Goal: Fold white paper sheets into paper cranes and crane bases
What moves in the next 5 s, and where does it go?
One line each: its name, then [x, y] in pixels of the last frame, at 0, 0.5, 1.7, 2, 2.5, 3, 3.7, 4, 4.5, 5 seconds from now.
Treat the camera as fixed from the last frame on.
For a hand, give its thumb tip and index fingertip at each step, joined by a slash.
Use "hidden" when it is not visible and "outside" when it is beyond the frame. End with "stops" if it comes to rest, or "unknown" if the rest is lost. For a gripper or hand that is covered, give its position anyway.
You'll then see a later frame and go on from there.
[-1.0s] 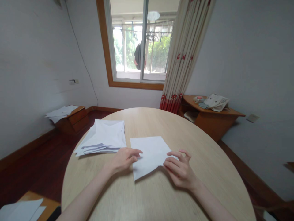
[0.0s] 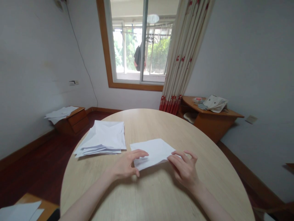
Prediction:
white square paper sheet: [152, 154] [154, 154] [153, 157] [151, 158] [150, 158] [150, 157] [153, 157] [153, 156] [153, 157] [153, 160]
left hand: [143, 175]/[149, 157] [146, 167]/[150, 151] [151, 167]/[152, 153] [151, 167]/[149, 153] [146, 164]/[149, 155] [139, 168]/[148, 157] [135, 164]/[147, 159] [136, 164]/[150, 161] [145, 162]/[149, 157] [146, 164]/[149, 157]
right hand: [173, 160]/[168, 161] [174, 157]/[170, 160] [157, 161]/[155, 148] [154, 164]/[153, 152] [154, 164]/[152, 152] [162, 162]/[155, 153] [169, 162]/[161, 153] [167, 163]/[162, 153] [162, 164]/[158, 159] [162, 159]/[158, 154]

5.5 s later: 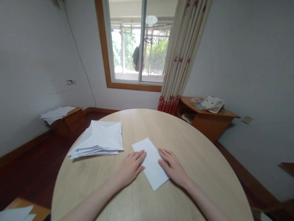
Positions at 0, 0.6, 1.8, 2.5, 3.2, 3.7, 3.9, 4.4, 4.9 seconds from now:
white square paper sheet: [152, 162] [153, 163] [152, 161] [150, 168] [151, 172] [150, 171] [150, 169] [152, 168] [151, 167]
left hand: [144, 166]/[148, 154] [143, 162]/[150, 150] [136, 158]/[141, 156] [141, 161]/[140, 164] [139, 163]/[141, 149] [135, 161]/[140, 145] [135, 161]/[137, 140] [135, 159]/[135, 138] [137, 150]/[139, 150]
right hand: [159, 160]/[155, 151] [161, 163]/[154, 155] [171, 155]/[155, 162] [162, 160]/[159, 162] [159, 163]/[159, 148] [161, 161]/[162, 144] [161, 161]/[164, 141] [162, 160]/[163, 143] [167, 152]/[161, 149]

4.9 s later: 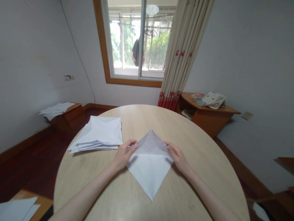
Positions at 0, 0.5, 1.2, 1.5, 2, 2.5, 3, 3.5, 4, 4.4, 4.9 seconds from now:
white square paper sheet: [151, 161] [151, 175] [148, 184] [149, 183] [152, 166] [151, 163] [151, 163] [152, 164] [153, 163] [154, 156] [146, 160]
left hand: [137, 145]/[139, 145] [132, 140]/[139, 153] [144, 157]/[141, 168] [143, 163]/[142, 168] [148, 164]/[147, 156] [146, 163]/[147, 152] [147, 164]/[146, 151] [149, 182]/[152, 161] [148, 176]/[153, 174] [143, 158]/[148, 156] [139, 146]/[141, 146]
right hand: [167, 146]/[161, 144] [173, 145]/[164, 159] [156, 178]/[159, 175] [157, 172]/[157, 171] [158, 155]/[155, 156] [155, 158]/[153, 151] [155, 160]/[153, 150] [155, 160]/[153, 149] [157, 160]/[154, 150] [166, 150]/[156, 150] [167, 152]/[169, 153]

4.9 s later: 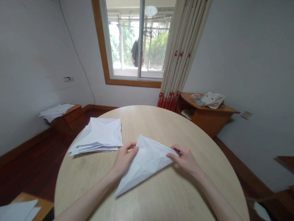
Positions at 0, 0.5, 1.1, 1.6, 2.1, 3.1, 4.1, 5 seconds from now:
white square paper sheet: [146, 161] [147, 168] [156, 167] [159, 167] [161, 166] [162, 165] [155, 173] [155, 173]
left hand: [139, 147]/[140, 147] [143, 150]/[138, 149] [145, 153]/[139, 155] [145, 153]/[143, 154] [146, 153]/[142, 156] [146, 152]/[143, 157] [140, 155]/[140, 157] [138, 156]/[139, 156]
right hand: [167, 153]/[169, 154] [172, 145]/[169, 147] [160, 157]/[157, 154] [161, 157]/[159, 155] [162, 156]/[162, 156] [163, 155]/[163, 154] [148, 172]/[143, 158] [148, 172]/[143, 158]

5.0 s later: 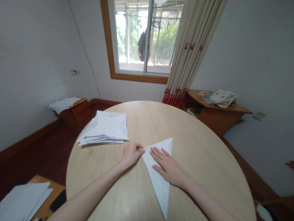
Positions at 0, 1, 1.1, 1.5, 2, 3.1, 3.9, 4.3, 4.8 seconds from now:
white square paper sheet: [159, 168] [159, 166] [159, 167] [159, 167] [158, 167] [154, 164] [159, 161] [157, 159] [157, 154]
left hand: [143, 150]/[143, 151] [142, 152]/[143, 150] [142, 152]/[143, 150] [141, 147]/[139, 150] [139, 146]/[137, 152] [155, 159]/[159, 152] [156, 172]/[160, 159] [153, 185]/[158, 158] [143, 162]/[155, 159]
right hand: [152, 166]/[147, 152] [160, 159]/[158, 146] [160, 159]/[158, 146] [160, 158]/[158, 145] [159, 158]/[158, 145] [168, 155]/[166, 136] [172, 158]/[161, 156] [165, 160]/[156, 154] [169, 159]/[160, 155]

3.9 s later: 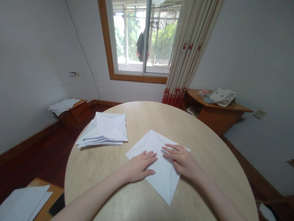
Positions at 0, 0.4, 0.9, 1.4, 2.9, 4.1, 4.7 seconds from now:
white square paper sheet: [159, 162] [157, 160] [156, 155] [156, 147] [152, 148] [152, 147] [155, 144]
left hand: [155, 174]/[160, 160] [152, 187]/[158, 159] [143, 163]/[155, 160] [145, 152]/[147, 151] [149, 156]/[152, 146] [148, 156]/[140, 140] [147, 152]/[144, 139]
right hand: [172, 158]/[161, 157] [165, 161]/[156, 155] [169, 160]/[159, 156] [165, 160]/[159, 153] [156, 156]/[152, 146] [157, 156]/[163, 143] [169, 145]/[168, 145]

